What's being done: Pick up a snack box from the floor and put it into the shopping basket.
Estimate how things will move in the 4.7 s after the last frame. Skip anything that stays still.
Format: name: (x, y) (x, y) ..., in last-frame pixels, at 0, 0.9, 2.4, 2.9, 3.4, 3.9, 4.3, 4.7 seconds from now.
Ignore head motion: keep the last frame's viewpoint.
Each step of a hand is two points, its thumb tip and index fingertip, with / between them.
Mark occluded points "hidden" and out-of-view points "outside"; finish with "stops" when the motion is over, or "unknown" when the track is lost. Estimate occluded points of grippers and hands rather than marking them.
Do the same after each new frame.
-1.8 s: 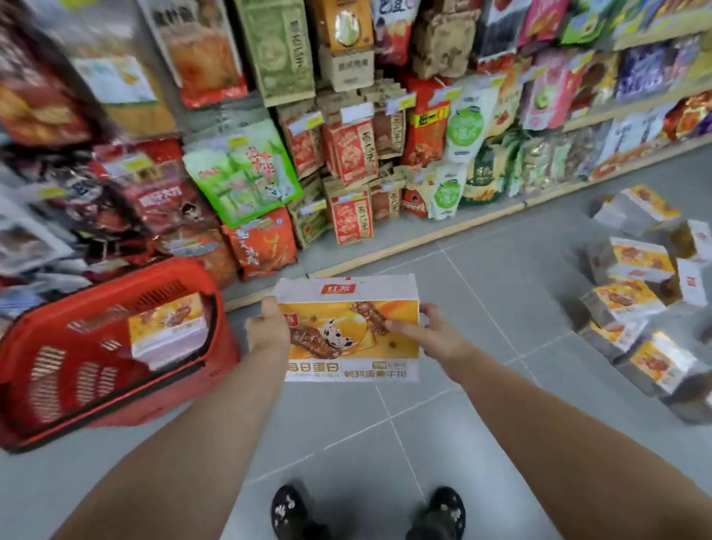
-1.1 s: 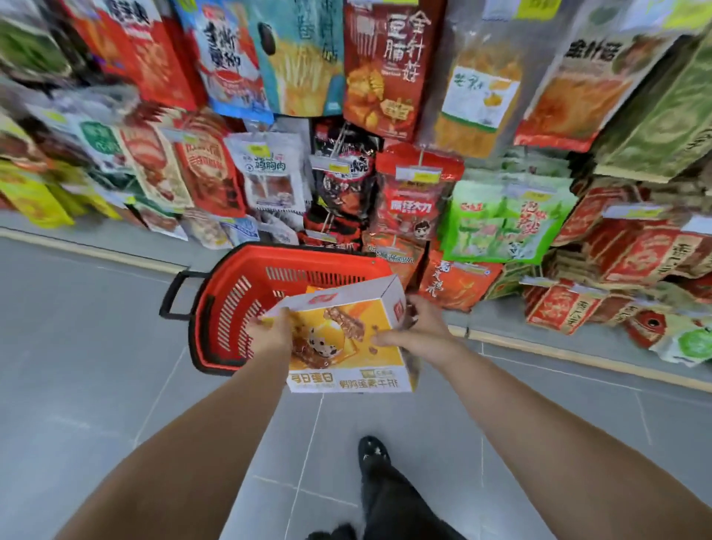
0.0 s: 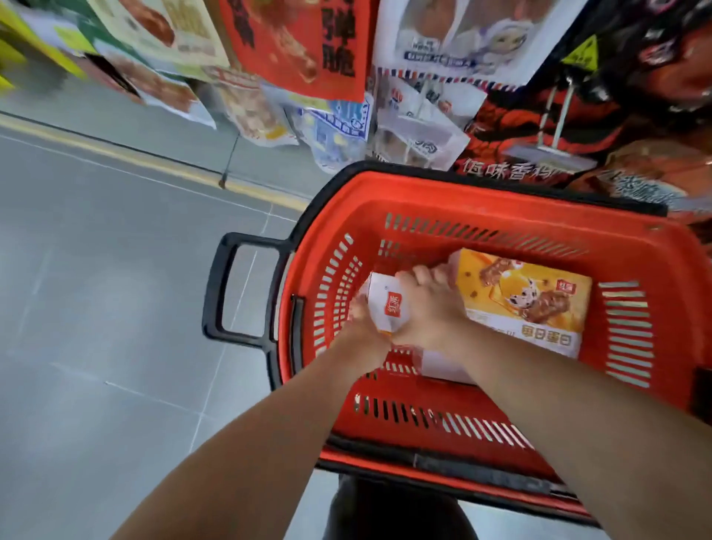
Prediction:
left hand: (387, 330)/(363, 289) (385, 313)/(374, 300) unknown
right hand: (387, 336)/(399, 276) (406, 314)/(396, 299) unknown

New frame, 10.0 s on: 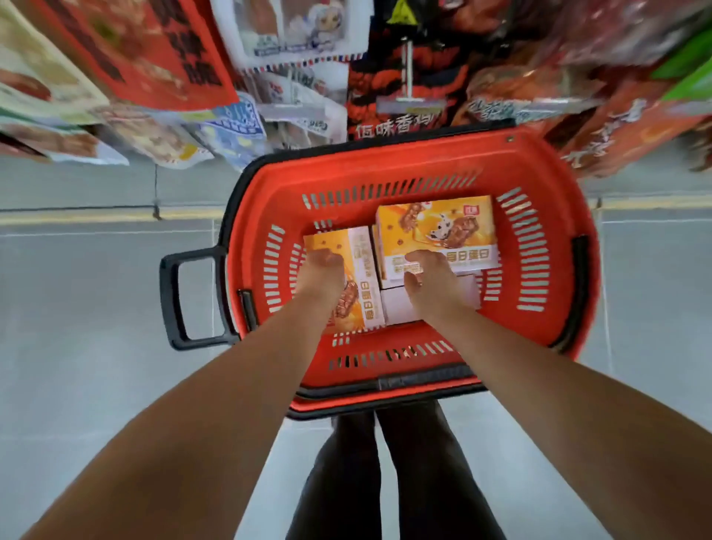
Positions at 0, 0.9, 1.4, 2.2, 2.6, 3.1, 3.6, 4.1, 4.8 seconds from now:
right hand: (409, 270)/(405, 252) outside unknown

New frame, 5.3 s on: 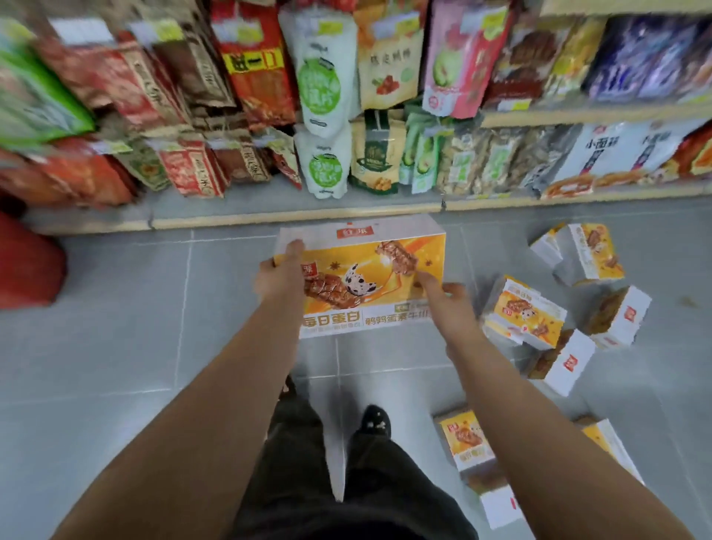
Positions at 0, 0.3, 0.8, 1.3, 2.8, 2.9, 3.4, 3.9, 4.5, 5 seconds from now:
yellow and white snack box: (362, 276) (194, 293) outside outside outside outside outside outside outside hidden
left hand: (296, 239)/(287, 259) (41, 294)/(77, 313) outside outside outside outside outside outside outside outside
right hand: (421, 272)/(430, 284) (225, 270)/(247, 274) outside outside outside outside outside outside outside outside

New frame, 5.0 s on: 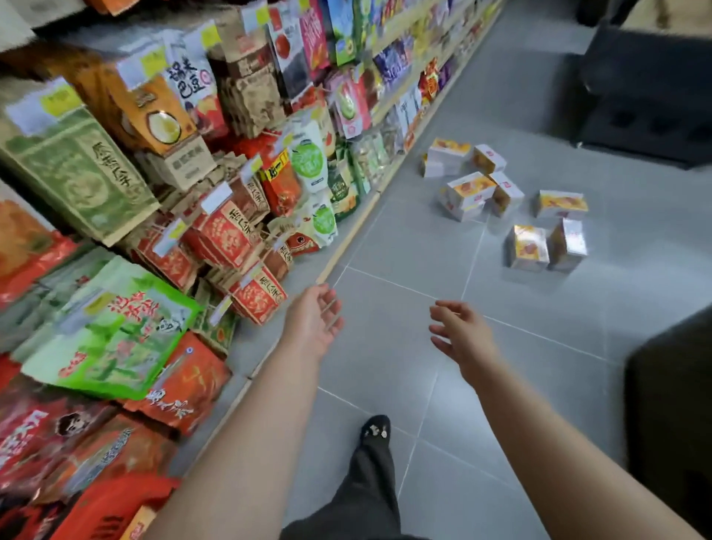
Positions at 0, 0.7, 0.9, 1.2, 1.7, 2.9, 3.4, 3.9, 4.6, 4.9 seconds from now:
yellow and white snack box: (528, 247) (528, 247) (528, 247) (528, 247) (528, 247) (521, 244) (512, 242) (530, 173) (515, 184) (485, 243)
left hand: (329, 290)/(331, 289) (463, 190)/(463, 186) (505, 176)/(504, 171) (536, 163)/(539, 157) (544, 157)/(546, 155) (501, 241)/(503, 246) (501, 223)/(493, 238) (518, 159)/(497, 177) (507, 191)/(490, 206) (486, 277)/(482, 276)
right hand: (432, 307)/(434, 305) (539, 221)/(541, 224) (576, 207)/(576, 210) (608, 186)/(608, 190) (592, 178)/(592, 183) (532, 235)/(537, 232) (525, 227)/(533, 243) (546, 154)/(552, 170) (509, 163)/(510, 169) (472, 220)/(472, 216)

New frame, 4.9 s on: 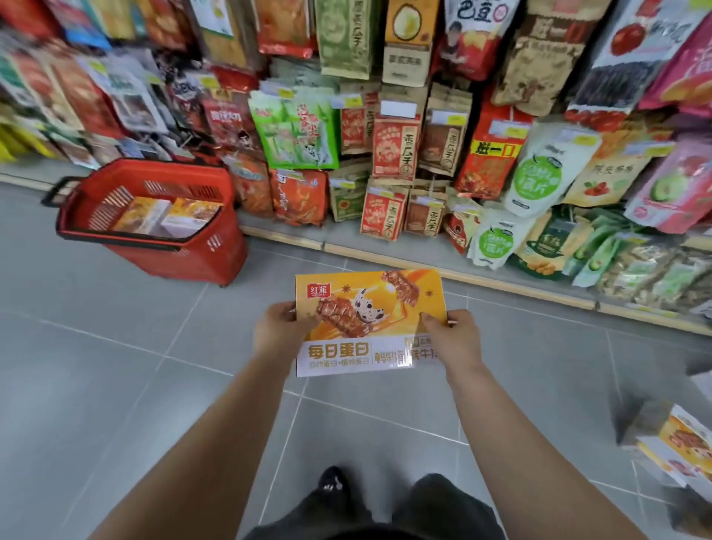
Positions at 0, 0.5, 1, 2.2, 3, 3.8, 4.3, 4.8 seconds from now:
yellow and white snack box: (370, 321) (223, 241) (122, 191) (156, 200) (152, 218) (49, 143) hidden hidden
left hand: (319, 322)/(312, 310) (182, 248)/(166, 244) (83, 196)/(84, 206) (130, 197)/(126, 206) (135, 217)/(137, 220) (116, 103)/(121, 103) (153, 142)/(163, 145) (289, 201)/(295, 202)
right hand: (423, 315)/(438, 319) (278, 231)/(283, 231) (164, 182)/(179, 191) (177, 194)/(197, 214) (184, 220)/(193, 223) (128, 151)/(136, 150) (144, 201)/(155, 197) (270, 280)/(276, 275)

